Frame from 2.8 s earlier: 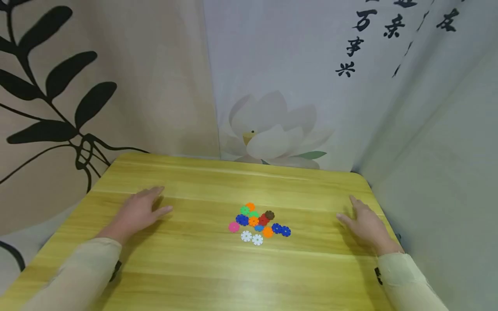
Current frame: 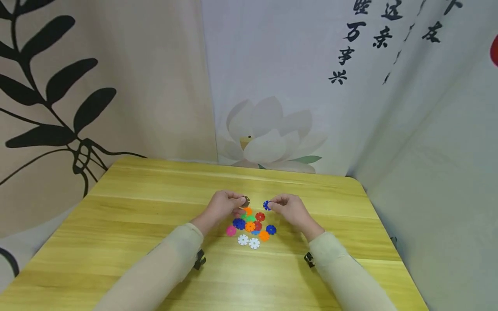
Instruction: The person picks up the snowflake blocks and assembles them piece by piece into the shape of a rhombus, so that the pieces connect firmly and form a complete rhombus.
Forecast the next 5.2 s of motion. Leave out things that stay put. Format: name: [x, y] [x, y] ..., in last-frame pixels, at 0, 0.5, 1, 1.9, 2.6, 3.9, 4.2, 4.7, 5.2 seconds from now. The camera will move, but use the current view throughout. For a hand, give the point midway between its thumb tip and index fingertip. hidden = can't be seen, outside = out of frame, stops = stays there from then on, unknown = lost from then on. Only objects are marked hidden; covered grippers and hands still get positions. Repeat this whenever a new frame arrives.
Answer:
dark blue snowflake block: [267, 206] [262, 199] [261, 200] [261, 201] [262, 202] [254, 206] stops
dark blue snowflake block: [271, 230] [271, 230] [271, 230] [271, 230] [271, 230] [271, 230] [269, 229] [270, 228] [267, 208]
right hand: [264, 205] [258, 198] [258, 198] [257, 198] [257, 199] [257, 205] [265, 225] [264, 230] [263, 208]

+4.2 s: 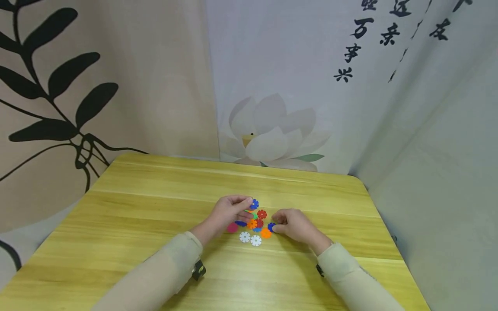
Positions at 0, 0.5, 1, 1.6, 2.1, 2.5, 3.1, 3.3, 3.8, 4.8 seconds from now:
dark blue snowflake block: [272, 227] [273, 226] [270, 206] [264, 203] [264, 205] [265, 203] [264, 206] [264, 206] [263, 206] [260, 202]
right hand: [267, 223] [266, 228] [266, 206] [260, 203] [259, 205] [260, 204] [259, 207] [259, 208] [258, 209] [255, 204]

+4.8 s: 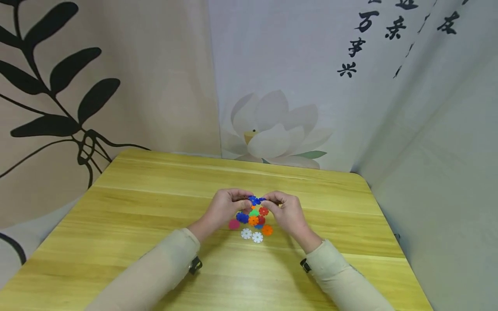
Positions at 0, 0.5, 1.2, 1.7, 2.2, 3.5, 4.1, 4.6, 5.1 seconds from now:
dark blue snowflake block: [254, 200] [255, 201] [253, 209] [246, 212] [243, 209] [245, 211] [247, 211] stops
dark blue snowflake block: [261, 200] [262, 201] [260, 206] [253, 206] [250, 204] [252, 205] [254, 206] stops
orange snowflake block: [267, 230] [267, 230] [267, 230] [267, 230] [266, 229] [271, 207] [265, 203] stops
right hand: [257, 201] [257, 202] [258, 206] [256, 208] [259, 228] [268, 206] [263, 199] [261, 200] [260, 202]

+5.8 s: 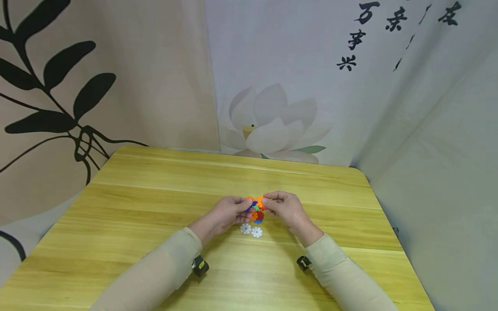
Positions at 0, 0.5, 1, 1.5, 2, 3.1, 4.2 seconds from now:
dark blue snowflake block: [248, 209] [246, 205] [244, 201] [243, 199] [244, 201] [238, 208] [236, 212]
dark blue snowflake block: [254, 204] [254, 203] [253, 200] [252, 199] [252, 200] [244, 204] [243, 208]
orange snowflake block: [261, 201] [261, 201] [260, 199] [259, 197] [259, 199] [249, 198] [249, 202]
left hand: [248, 204] [249, 204] [250, 201] [250, 199] [251, 201] [241, 195] [244, 202]

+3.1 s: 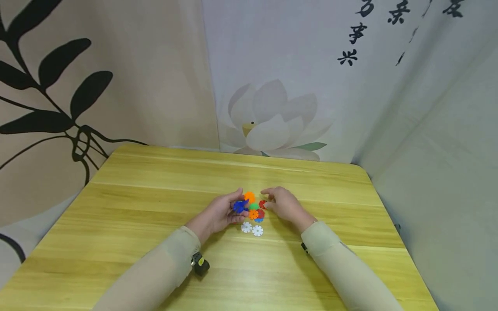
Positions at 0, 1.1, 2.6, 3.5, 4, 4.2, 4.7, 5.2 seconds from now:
dark blue snowflake block: [238, 207] [236, 211] [240, 210] [239, 214] [236, 216] [232, 214] stops
dark blue snowflake block: [244, 203] [242, 207] [246, 206] [245, 208] [240, 210] [235, 208] stops
orange snowflake block: [249, 197] [249, 201] [253, 201] [252, 203] [245, 203] [241, 202] stops
red snowflake block: [262, 205] [267, 200] [259, 196] [255, 198] [249, 197] [244, 194] stops
right hand: [258, 199] [261, 202] [255, 195] [251, 195] [252, 196] [251, 206] [247, 216] [253, 211]

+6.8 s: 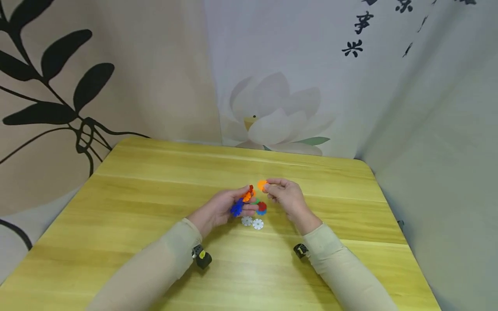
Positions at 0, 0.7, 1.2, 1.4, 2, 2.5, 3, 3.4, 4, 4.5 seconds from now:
red snowflake block: [251, 188] [245, 188] [244, 188] [244, 189] [248, 190] [249, 189] [251, 190] [250, 189] [250, 191] [241, 186]

